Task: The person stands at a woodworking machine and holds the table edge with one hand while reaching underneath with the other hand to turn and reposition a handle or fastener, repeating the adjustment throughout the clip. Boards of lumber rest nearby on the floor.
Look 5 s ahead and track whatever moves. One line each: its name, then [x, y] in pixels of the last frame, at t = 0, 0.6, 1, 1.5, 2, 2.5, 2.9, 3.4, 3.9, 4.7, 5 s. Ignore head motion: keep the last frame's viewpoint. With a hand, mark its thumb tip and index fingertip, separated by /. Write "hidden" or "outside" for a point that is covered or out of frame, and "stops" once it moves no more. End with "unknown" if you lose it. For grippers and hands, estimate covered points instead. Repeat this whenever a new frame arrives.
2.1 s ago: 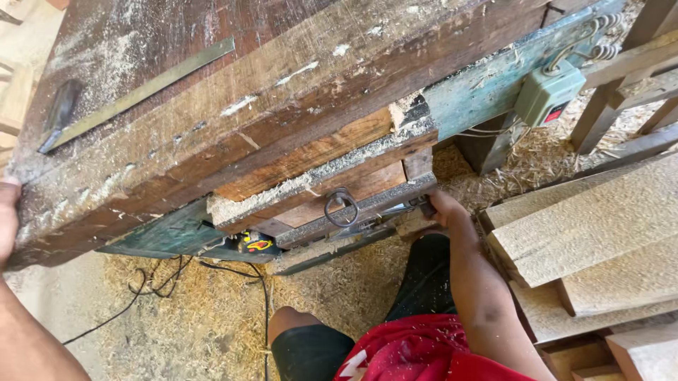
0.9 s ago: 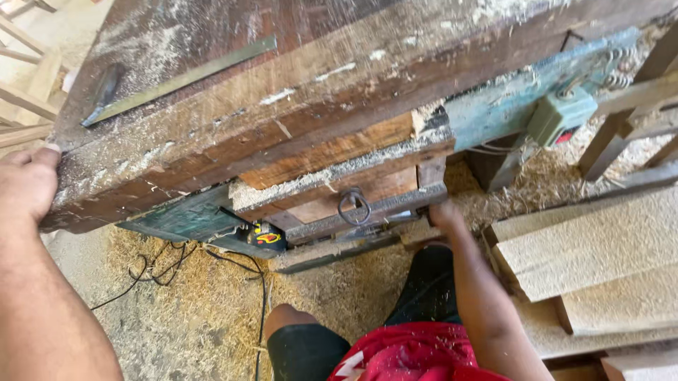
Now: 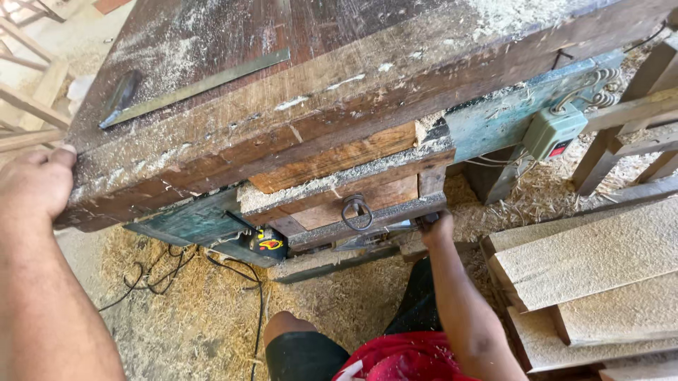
right hand: [441, 202]/[430, 197] [422, 206]/[424, 211] [435, 202]/[425, 200] [444, 210]/[430, 203] [426, 205]/[429, 206] [431, 197]/[425, 195] [441, 197]/[429, 192] [425, 205]/[429, 204] [433, 196]/[420, 197] [445, 212]/[433, 204] [426, 209]/[428, 207]

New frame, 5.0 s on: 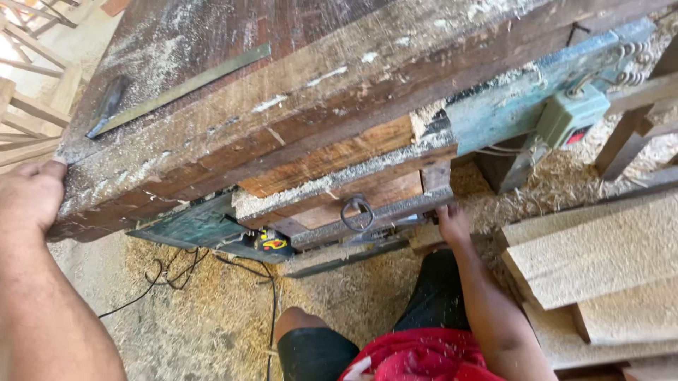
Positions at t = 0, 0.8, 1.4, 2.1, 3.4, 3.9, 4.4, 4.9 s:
left hand: [58, 161]/[48, 170] [62, 160]/[56, 169] [62, 158]/[54, 168] [55, 163]/[43, 169] [59, 156]/[54, 165] [62, 158]/[56, 170] [65, 156]/[61, 163] [61, 156]/[60, 162]
right hand: [436, 200]/[438, 197] [451, 189]/[440, 180] [444, 214]/[442, 200] [435, 196]/[430, 209] [457, 181]/[440, 185] [443, 198]/[443, 205] [437, 192]/[430, 198] [445, 181]/[434, 176]

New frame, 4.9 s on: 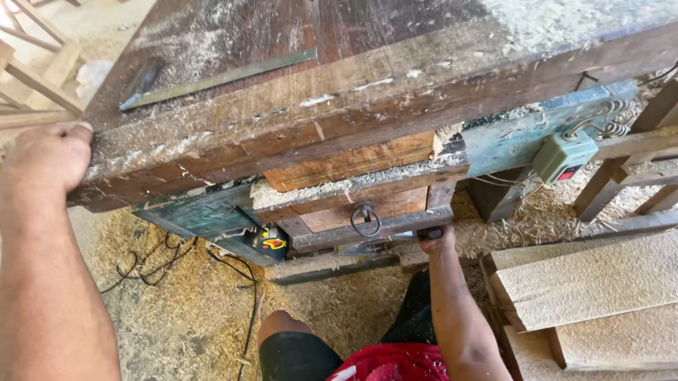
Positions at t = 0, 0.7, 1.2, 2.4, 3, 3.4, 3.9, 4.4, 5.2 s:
metal handwheel crank with dark handle: [429, 233] [422, 232] [428, 239] [427, 234] [429, 235] [427, 230] [421, 231] [417, 239] [424, 232]
left hand: [82, 126]/[76, 132] [81, 128]/[71, 133] [77, 130]/[60, 134] [80, 127]/[66, 134] [84, 125]/[76, 130] [78, 134]/[75, 142] [69, 126]/[56, 132] [59, 130]/[44, 136] [76, 129]/[66, 134]
right hand: [439, 206]/[429, 200] [431, 221]/[433, 214] [432, 220]/[425, 222] [432, 236]/[432, 220] [421, 214]/[415, 221] [441, 213]/[432, 201] [428, 227]/[424, 222] [419, 229]/[416, 233] [442, 222]/[431, 217]

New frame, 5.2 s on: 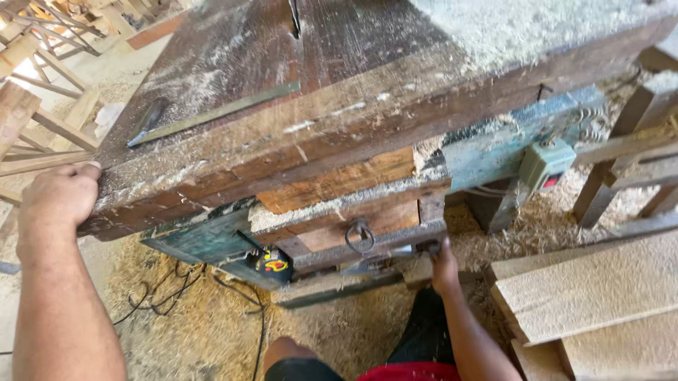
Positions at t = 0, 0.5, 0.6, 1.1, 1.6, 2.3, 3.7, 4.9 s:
left hand: [92, 167]/[83, 171] [96, 163]/[86, 169] [97, 163]/[86, 168] [104, 162]/[97, 177] [100, 165]/[94, 182] [100, 163]/[92, 176] [100, 161]/[85, 178] [101, 163]/[91, 181]
right hand: [445, 237]/[434, 232] [424, 231]/[426, 234] [422, 232]/[423, 239] [445, 222]/[434, 212] [441, 246]/[443, 233] [435, 229]/[425, 232] [439, 227]/[423, 224] [430, 229]/[425, 232]

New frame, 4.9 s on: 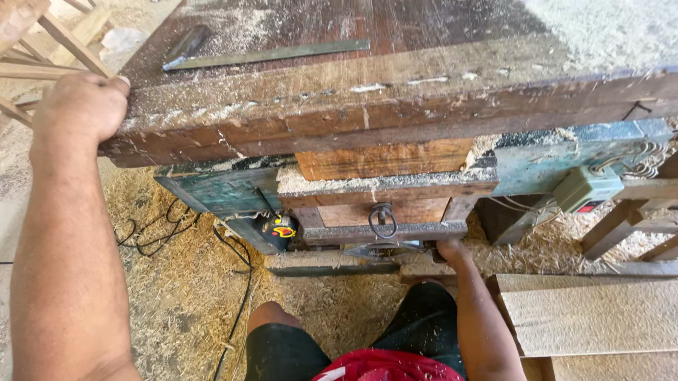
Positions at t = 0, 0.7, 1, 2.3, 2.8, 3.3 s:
metal handwheel crank with dark handle: [434, 252] [435, 251] [436, 246] [432, 246] [427, 248] [419, 254]
right hand: [434, 229]/[428, 231] [455, 230]/[450, 220] [460, 223]/[449, 213] [447, 221]/[437, 209] [433, 250]/[431, 240] [415, 237]/[409, 245]

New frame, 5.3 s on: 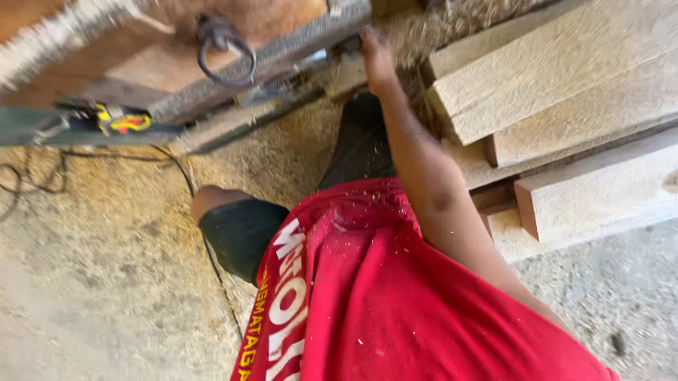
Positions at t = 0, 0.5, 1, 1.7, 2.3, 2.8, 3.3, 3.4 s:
metal handwheel crank with dark handle: [351, 45] [351, 58] [348, 48] [341, 45] [346, 48] [345, 34] [352, 29] [354, 33]
right hand: [361, 17]/[356, 10] [349, 34]/[356, 25] outside/[360, 2] [343, 50]/[347, 27] [340, 11]/[335, 14] outside [349, 15]/outside [345, 2]/outside

